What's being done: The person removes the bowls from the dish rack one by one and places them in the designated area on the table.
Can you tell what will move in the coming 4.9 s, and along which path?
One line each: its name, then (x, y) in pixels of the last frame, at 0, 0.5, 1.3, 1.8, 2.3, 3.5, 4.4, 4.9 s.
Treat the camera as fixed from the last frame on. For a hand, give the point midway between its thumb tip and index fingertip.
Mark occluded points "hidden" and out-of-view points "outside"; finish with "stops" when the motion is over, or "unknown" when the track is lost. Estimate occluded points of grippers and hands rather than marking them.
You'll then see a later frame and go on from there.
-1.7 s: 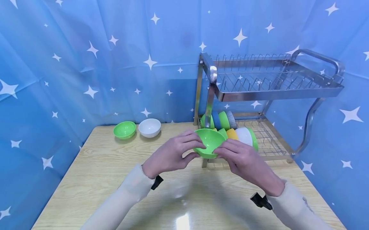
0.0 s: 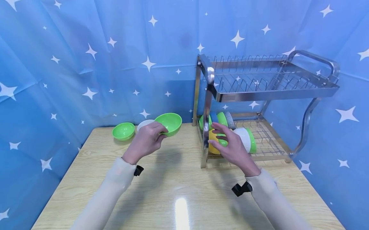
green plastic bowl: (169, 123) (150, 118) (127, 119) (125, 124) (126, 127) (125, 125) (123, 129) (123, 129)
left hand: (170, 135) (154, 128) (131, 127) (129, 132) (131, 134) (138, 128) (168, 126) (187, 125)

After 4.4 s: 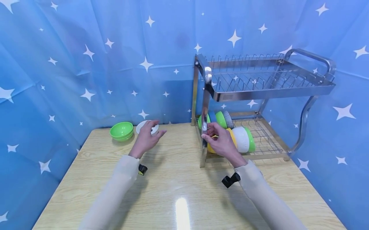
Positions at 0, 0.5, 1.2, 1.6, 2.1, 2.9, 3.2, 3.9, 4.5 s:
left hand: (167, 126) (186, 125) (208, 121) stops
right hand: (208, 131) (209, 130) (237, 124) (250, 127) (255, 133) (254, 137) (257, 135) (262, 133) (267, 130)

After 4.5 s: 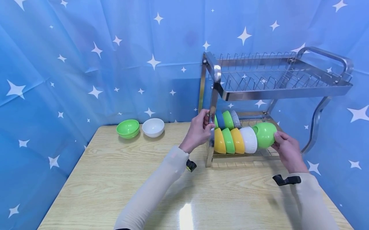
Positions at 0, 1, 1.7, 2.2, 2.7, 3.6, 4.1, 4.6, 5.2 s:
green plastic bowl: (265, 135) (257, 122) (240, 126) (236, 128) (225, 135) (206, 144) (200, 141) (186, 129) (162, 118)
left hand: (219, 120) (218, 120) (219, 120) (215, 120) (211, 133) (205, 159) (200, 156) (186, 143) (165, 128)
right hand: (276, 131) (270, 125) (256, 131) (252, 135) (240, 144) (218, 156) (212, 154) (218, 138) (218, 128)

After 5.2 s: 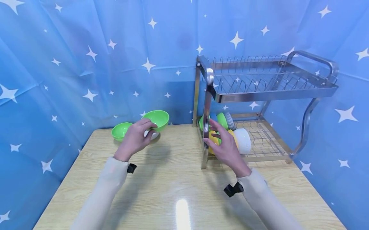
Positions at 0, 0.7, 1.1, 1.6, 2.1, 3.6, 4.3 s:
green plastic bowl: (156, 120) (134, 116) (127, 121) (126, 124) (126, 127) (123, 129) (123, 129)
left hand: (160, 130) (139, 123) (132, 126) (130, 130) (130, 133) (155, 126) (185, 126)

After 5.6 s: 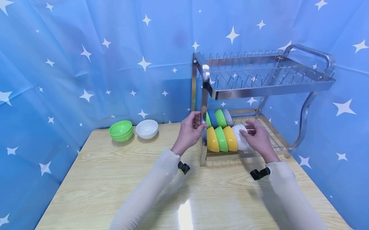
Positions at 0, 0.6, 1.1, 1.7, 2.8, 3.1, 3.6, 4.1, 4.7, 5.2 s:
white plastic bowl: (240, 137) (240, 137) (242, 137) (244, 135) (243, 124) (237, 126) (231, 131) (226, 134) (207, 142) (196, 148)
left hand: (210, 120) (210, 120) (210, 121) (210, 121) (210, 121) (210, 121) (209, 121) (199, 121) (196, 143) (194, 163)
right hand: (248, 125) (247, 132) (251, 131) (256, 130) (256, 122) (250, 127) (244, 135) (240, 143) (224, 154) (211, 161)

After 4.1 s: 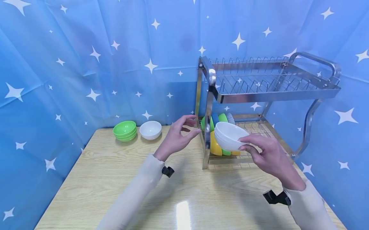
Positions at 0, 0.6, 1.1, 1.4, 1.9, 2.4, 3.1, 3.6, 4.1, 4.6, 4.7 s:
white plastic bowl: (231, 137) (212, 144) (200, 150) (198, 149) (191, 145) (177, 131) (158, 118) (152, 121) (152, 124) stops
left hand: (203, 124) (200, 145) (198, 165) (195, 165) (190, 160) (179, 144) (163, 128) (158, 129) (158, 132) stops
right hand: (244, 147) (228, 157) (214, 163) (213, 163) (209, 153) (217, 127) (212, 124) stops

